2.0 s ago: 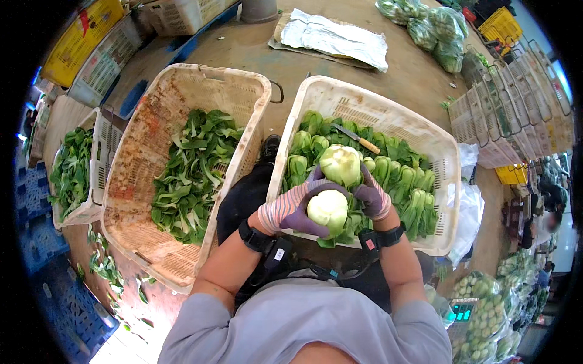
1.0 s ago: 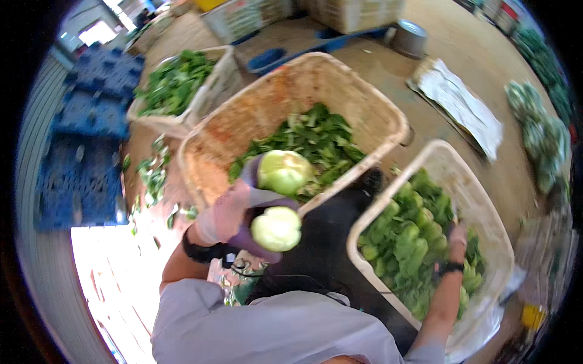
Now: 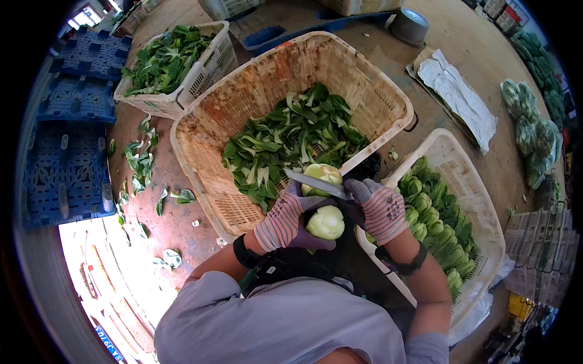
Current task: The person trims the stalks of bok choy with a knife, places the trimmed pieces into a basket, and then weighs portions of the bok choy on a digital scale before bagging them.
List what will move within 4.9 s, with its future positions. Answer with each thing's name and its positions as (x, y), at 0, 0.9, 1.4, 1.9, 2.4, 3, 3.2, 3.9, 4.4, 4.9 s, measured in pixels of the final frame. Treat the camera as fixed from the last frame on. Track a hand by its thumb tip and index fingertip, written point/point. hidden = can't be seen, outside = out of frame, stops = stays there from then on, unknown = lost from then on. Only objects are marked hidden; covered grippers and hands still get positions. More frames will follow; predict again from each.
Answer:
knife with wooden handle: (328, 187) (320, 123) (316, 131) (303, 143) (298, 115) (290, 107) (285, 124) (316, 174) (343, 148) (373, 120)
bok choy: (322, 179) (284, 166) (287, 164) (296, 169) (275, 164) (276, 180) (277, 192) (282, 177) (283, 181) (368, 190)
bok choy: (325, 223) (299, 215) (286, 206) (264, 202) (275, 212) (250, 207) (252, 214) (279, 224) (286, 225) (261, 236)
left hand: (331, 247)/(336, 202) (305, 242)/(309, 192) (293, 230)/(293, 188) (268, 227)/(267, 182) (267, 228)/(283, 189) (219, 196)/(266, 184) (230, 202)/(270, 192) (278, 254)/(293, 208) (291, 251)/(299, 199) (214, 203)/(292, 198)
right hand: (354, 202)/(350, 185) (319, 166)/(316, 142) (306, 179)/(303, 144) (307, 183)/(304, 152) (302, 177)/(297, 153) (299, 148)/(296, 139) (301, 160)/(310, 136) (299, 185)/(302, 163) (328, 170)/(334, 149) (375, 182)/(356, 158)

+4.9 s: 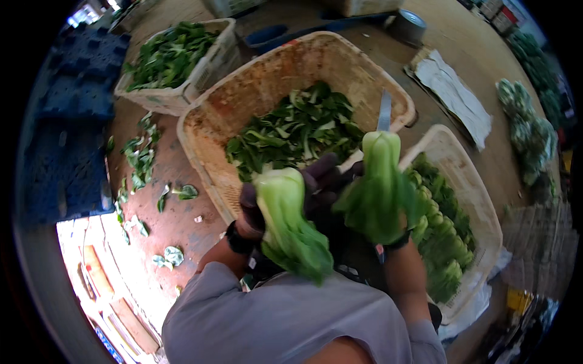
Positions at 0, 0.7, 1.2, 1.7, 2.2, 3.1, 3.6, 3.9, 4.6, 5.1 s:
knife with wooden handle: (384, 114) (405, 159) (389, 159) (412, 175) (437, 181) hidden hidden (421, 205) stops
bok choy: (380, 177) (381, 185) (376, 193) (371, 190) (366, 196) (328, 165) (403, 207) (462, 301) outside (394, 358)
bok choy: (288, 217) (353, 205) (352, 216) (341, 215) (334, 219) (288, 192) (362, 228) (432, 312) outside outside
left hand: (243, 184)/(316, 181) (342, 200)/(363, 179) (331, 209)/(367, 185) (312, 203)/(353, 178) (333, 243)/(353, 206) (273, 163)/(307, 141) (383, 214)/(399, 198) (421, 324)/(444, 306) outside outside
right hand: (387, 170)/(368, 148) (382, 187)/(391, 168) (374, 188)/(375, 171) (394, 206)/(387, 189) (425, 205)/(414, 205) (421, 187)/(423, 187) (435, 208)/(436, 194) (442, 314)/(467, 302) outside outside

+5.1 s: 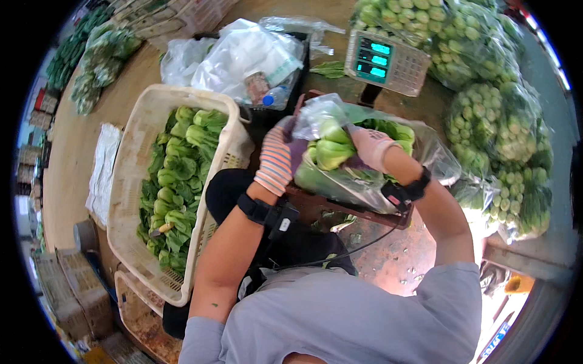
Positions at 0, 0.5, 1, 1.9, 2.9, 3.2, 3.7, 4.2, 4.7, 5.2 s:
knife with wooden handle: (161, 229) (161, 229) (161, 229) (161, 229) (155, 234) (136, 272) (159, 354) (170, 355) (144, 316) (136, 344)
bok choy: hidden hidden (159, 153) (174, 146) (144, 349) (163, 362) (167, 353) (169, 356) outside (160, 359)
clear plastic bag of bok choy: (369, 159) (353, 145) (337, 159) (337, 159) hidden hidden hidden hidden hidden hidden
left hand: (315, 141)/(312, 117) (361, 149)/(362, 130) (195, 186)/(201, 161) (162, 196)/(170, 188) (132, 360)/(129, 340) (165, 352)/(159, 354) (167, 341)/(167, 342) (170, 343)/(169, 350) (173, 354)/outside (173, 351)/(160, 355)
right hand: (352, 155)/(353, 140) (342, 158)/(343, 151) (270, 154)/(263, 137) (197, 144)/(194, 128) (172, 221)/(173, 212) (146, 259)/(147, 257) (160, 339)/(151, 338) (162, 334)/(156, 339) (151, 312)/(148, 309) (159, 350)/(156, 346)

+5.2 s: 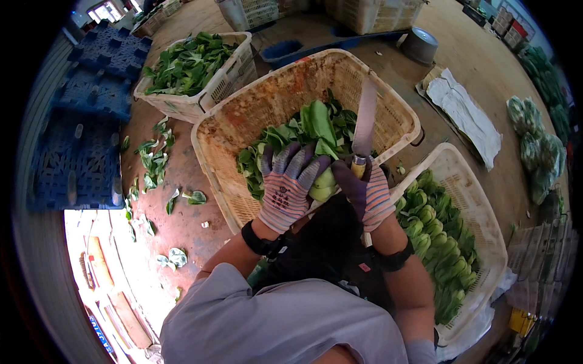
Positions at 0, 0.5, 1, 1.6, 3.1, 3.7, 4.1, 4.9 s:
knife with wooden handle: (363, 132) (413, 141) (440, 193) (428, 175) (465, 284) (466, 281) (460, 276) (489, 269)
bok choy: (321, 164) (301, 176) (386, 219) (372, 212) (401, 225) (402, 223) (396, 221) hidden
bok choy: hidden hidden hidden hidden hidden hidden (444, 286) (434, 227)
left hand: (316, 183)/(322, 159) (322, 178)/(306, 147) (380, 202)/(387, 180) (366, 182)/(385, 184) (408, 229)/(399, 210) (414, 222)/(401, 205) (404, 214)/(394, 195) (439, 246)/(443, 205)
right hand: (333, 168)/(338, 159) (386, 156)/(387, 154) (397, 218)/(395, 194) (407, 195)/(409, 182) (453, 299)/(455, 299) (456, 290)/(460, 292) (441, 290)/(451, 291) (456, 266)/(463, 248)

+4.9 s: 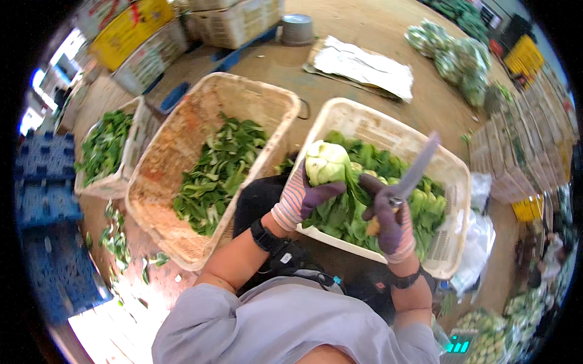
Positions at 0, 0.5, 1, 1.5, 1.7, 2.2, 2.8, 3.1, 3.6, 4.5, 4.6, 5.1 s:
knife with wooden handle: (407, 182) (275, 133) (245, 146) (239, 117) (240, 143) (245, 152) (239, 147) (215, 178) (192, 195) (185, 160) (186, 163) (193, 168)
bok choy: (332, 177) (260, 194) (243, 216) (231, 198) (243, 201) (255, 216) (230, 212) (198, 201) (191, 195) (198, 210) (201, 214) (211, 218)
left hand: (346, 191)/(333, 153) (243, 181)/(269, 163) (225, 199)/(254, 187) (207, 180)/(224, 169) (228, 184)/(225, 170) (230, 189)/(235, 182) (213, 205)/(212, 172) (214, 208)/(191, 179) (209, 205)/(178, 184) (186, 196)/(191, 176) (191, 197)/(197, 178) (207, 203)/(205, 187)
right hand: (374, 200)/(373, 180) (265, 176)/(264, 154) (265, 182)/(253, 169) (229, 146)/(238, 136) (234, 183)/(239, 161) (245, 193)/(248, 175) (235, 198)/(225, 173) (233, 192)/(224, 173) (217, 189)/(210, 180) (201, 195)/(189, 171) (203, 195)/(193, 172) (210, 195)/(207, 180)

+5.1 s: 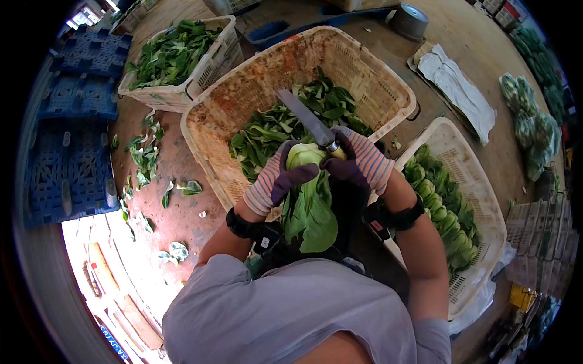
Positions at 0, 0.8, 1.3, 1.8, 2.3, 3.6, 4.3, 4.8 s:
knife with wooden handle: (312, 124) (378, 109) (435, 173) (363, 134) (296, 154) (336, 100) (431, 189) (462, 204)
bok choy: (308, 187) (297, 187) (367, 206) (339, 200) (290, 156) (294, 187) (346, 192) (351, 179)
left hand: (312, 170)/(310, 148) (252, 148)/(306, 138) (357, 164)/(384, 170) (345, 203)/(355, 174) (310, 166)/(291, 137) (266, 168)/(318, 155) (352, 216)/(358, 171) (340, 148)/(360, 140)
right hand: (323, 164)/(320, 144) (374, 128)/(371, 126) (410, 199)/(413, 181) (376, 173)/(375, 153) (334, 162)/(330, 144) (344, 121)/(354, 110) (415, 209)/(408, 198) (454, 211)/(451, 208)

